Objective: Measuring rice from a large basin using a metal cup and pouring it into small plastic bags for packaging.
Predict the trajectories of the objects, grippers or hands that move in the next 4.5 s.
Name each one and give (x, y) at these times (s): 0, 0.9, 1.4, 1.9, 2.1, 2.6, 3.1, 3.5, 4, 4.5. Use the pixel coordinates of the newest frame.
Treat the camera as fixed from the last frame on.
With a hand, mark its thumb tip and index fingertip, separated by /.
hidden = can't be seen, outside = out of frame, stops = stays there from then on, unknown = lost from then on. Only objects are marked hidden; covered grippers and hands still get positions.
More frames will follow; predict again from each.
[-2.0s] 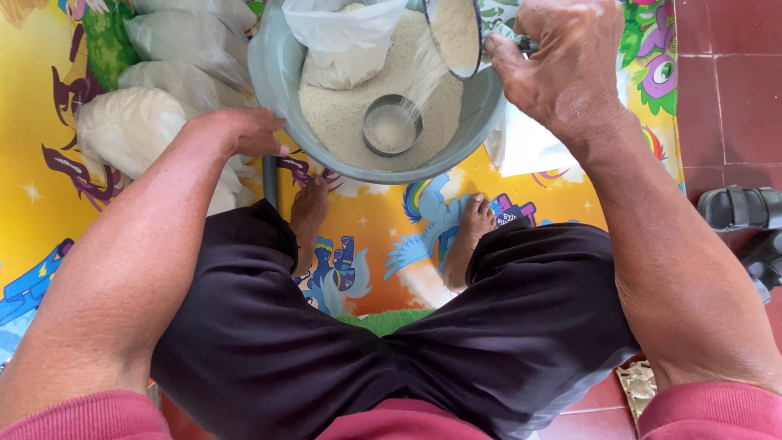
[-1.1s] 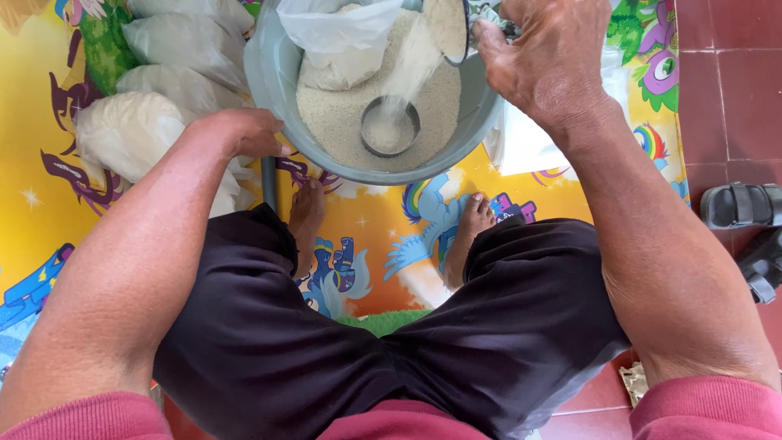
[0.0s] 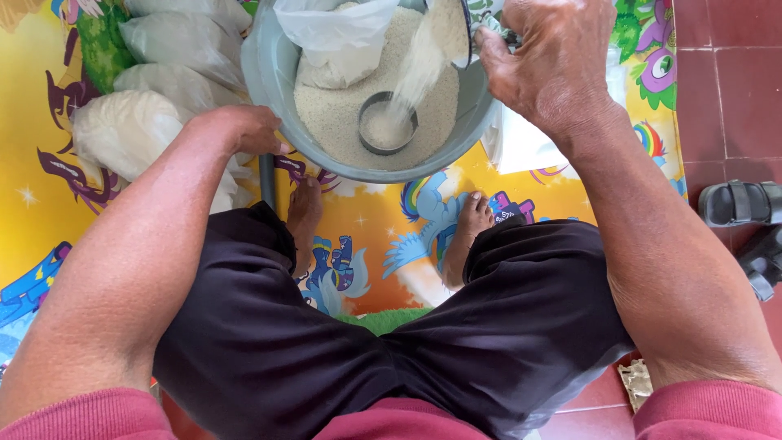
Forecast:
green and white enamel mug: (477, 20) (463, 23) (462, 25) (466, 25) (465, 28) (453, 28) (458, 27) (461, 23) (455, 27) (464, 31)
right hand: (489, 30)/(520, 55) (475, 29)/(503, 57) (471, 31)/(502, 60) (476, 29)/(496, 44) (477, 35)/(506, 60) (462, 37)/(489, 62) (471, 35)/(499, 58) (469, 25)/(479, 30) (466, 32)/(488, 51) (476, 42)/(496, 61)

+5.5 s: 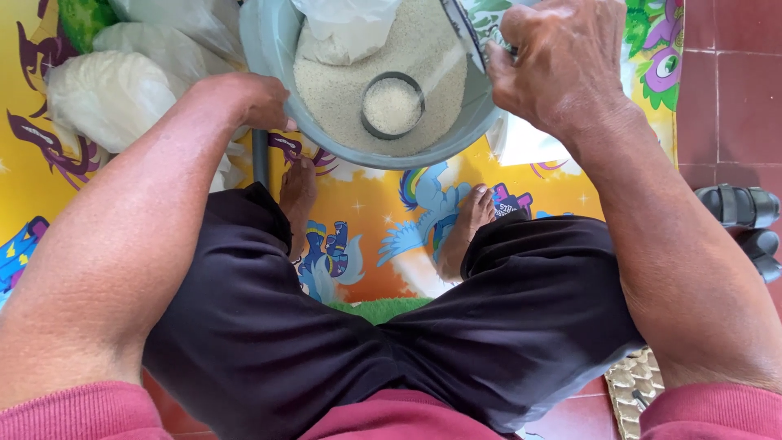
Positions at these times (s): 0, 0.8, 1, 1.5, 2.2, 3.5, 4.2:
green and white enamel mug: (486, 20) (481, 16) (477, 16) (477, 13) (451, 6) (440, 44) (497, 21)
left hand: (287, 130)/(276, 115) (277, 134)/(273, 106) (276, 133)/(275, 102) (278, 133)/(261, 128) (284, 123)/(272, 86) (280, 129)/(268, 82) (286, 118)/(275, 81)
right hand: (501, 37)/(521, 60) (499, 24)/(512, 46) (497, 29)/(506, 46) (489, 34)/(507, 49) (447, 52)/(459, 65) (454, 49)/(455, 51) (503, 38)/(509, 36)

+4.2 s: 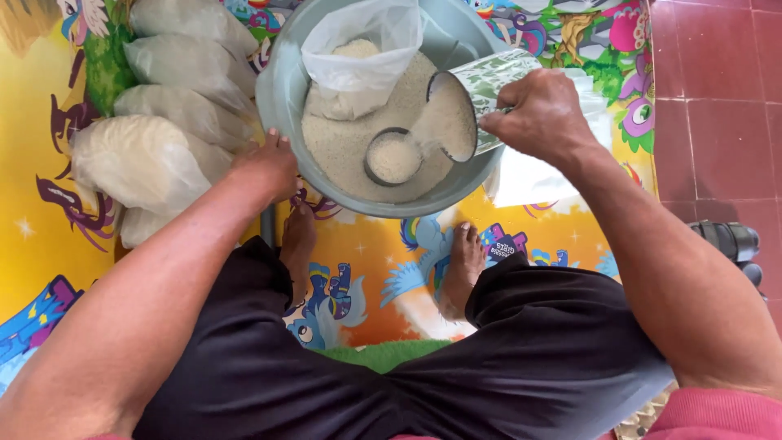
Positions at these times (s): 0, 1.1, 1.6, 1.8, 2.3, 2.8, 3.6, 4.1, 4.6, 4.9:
green and white enamel mug: (484, 104) (471, 85) (463, 76) (456, 70) (482, 58) (458, 54) (453, 69) (463, 65) (446, 51) (465, 49)
left hand: (291, 180)/(280, 146) (289, 276)/(292, 271) (287, 262)/(294, 206) (295, 271)/(294, 258) (296, 272)/(292, 254) (294, 274)/(292, 253) (290, 270)/(291, 251) (294, 270)/(293, 266) (294, 271)/(294, 254) (296, 274)/(295, 263)
right hand: (490, 118)/(495, 115) (472, 111)/(480, 121) (464, 110)/(471, 118) (455, 105)/(463, 112) (473, 95)/(476, 100) (448, 87)/(454, 101) (456, 111)/(461, 129) (463, 109)/(464, 118) (446, 89)/(447, 98) (463, 89)/(461, 97)

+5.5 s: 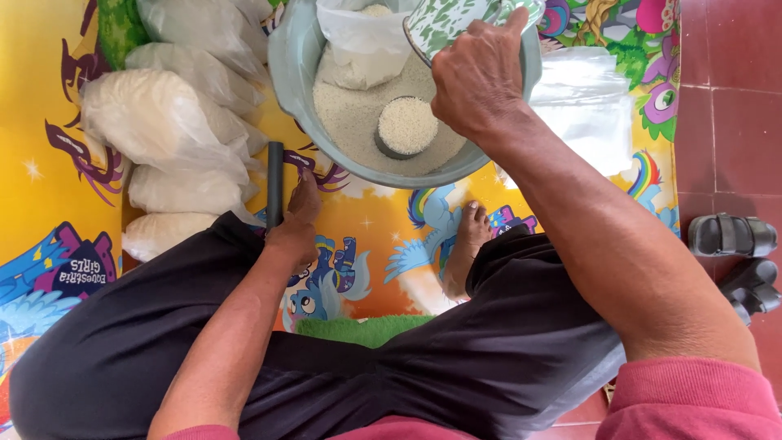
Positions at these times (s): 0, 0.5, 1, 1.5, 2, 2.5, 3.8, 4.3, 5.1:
green and white enamel mug: (472, 22) (487, 30) (444, 41) (444, 65) (474, 50) (467, 48) (594, 168) (539, 193) (539, 193)
left hand: (305, 251)/(301, 237) (293, 246)/(290, 242) (291, 246)/(294, 240) (290, 243)/(293, 240) (286, 250)/(291, 236) (295, 230)/(288, 230) (278, 247)/(258, 235) (223, 156)/(210, 162) (279, 239)/(261, 233)
right hand: (463, 62)/(460, 68) (497, 70)/(501, 74) (446, 81)/(456, 89) (464, 89)/(466, 90) (479, 78)/(489, 76) (468, 84)/(482, 100) (619, 181)/(626, 199) (541, 238)/(545, 238) (544, 253)/(547, 247)

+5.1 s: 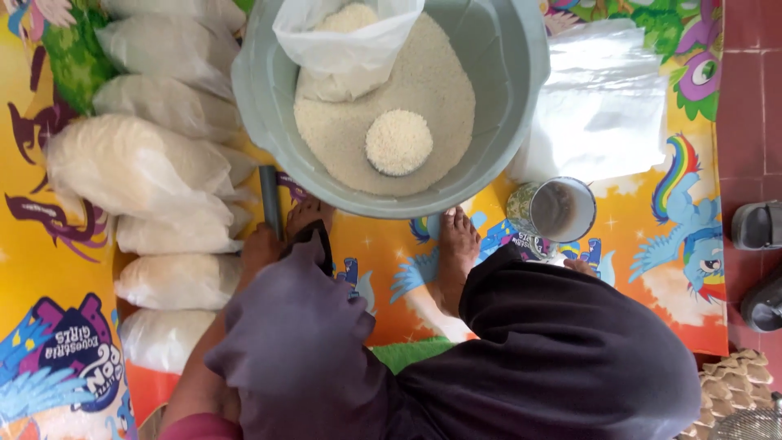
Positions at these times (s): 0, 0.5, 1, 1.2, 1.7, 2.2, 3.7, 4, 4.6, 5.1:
gray plastic pipe: (271, 205) (259, 215) (154, 175) (123, 144) (93, 200) (101, 190) (399, 92) (399, 98) (398, 104) (397, 111)
left hand: (285, 239)/(267, 233) (247, 279)/(245, 261) (178, 243)/(146, 212) (153, 218)/(118, 184) (131, 262)/(97, 235) (134, 258)/(96, 221) (352, 93)/(354, 73) (352, 101)/(355, 83) (351, 110)/(350, 92) (350, 121)/(349, 104)
right hand: (569, 253)/(573, 245) (611, 224)/(609, 209) (611, 233)/(605, 213) (519, 252)/(516, 242) (438, 201)/(436, 190) (457, 219)/(485, 210) (464, 103)/(453, 92) (461, 108)/(454, 99) (459, 110)/(461, 103) (459, 117)/(454, 110)

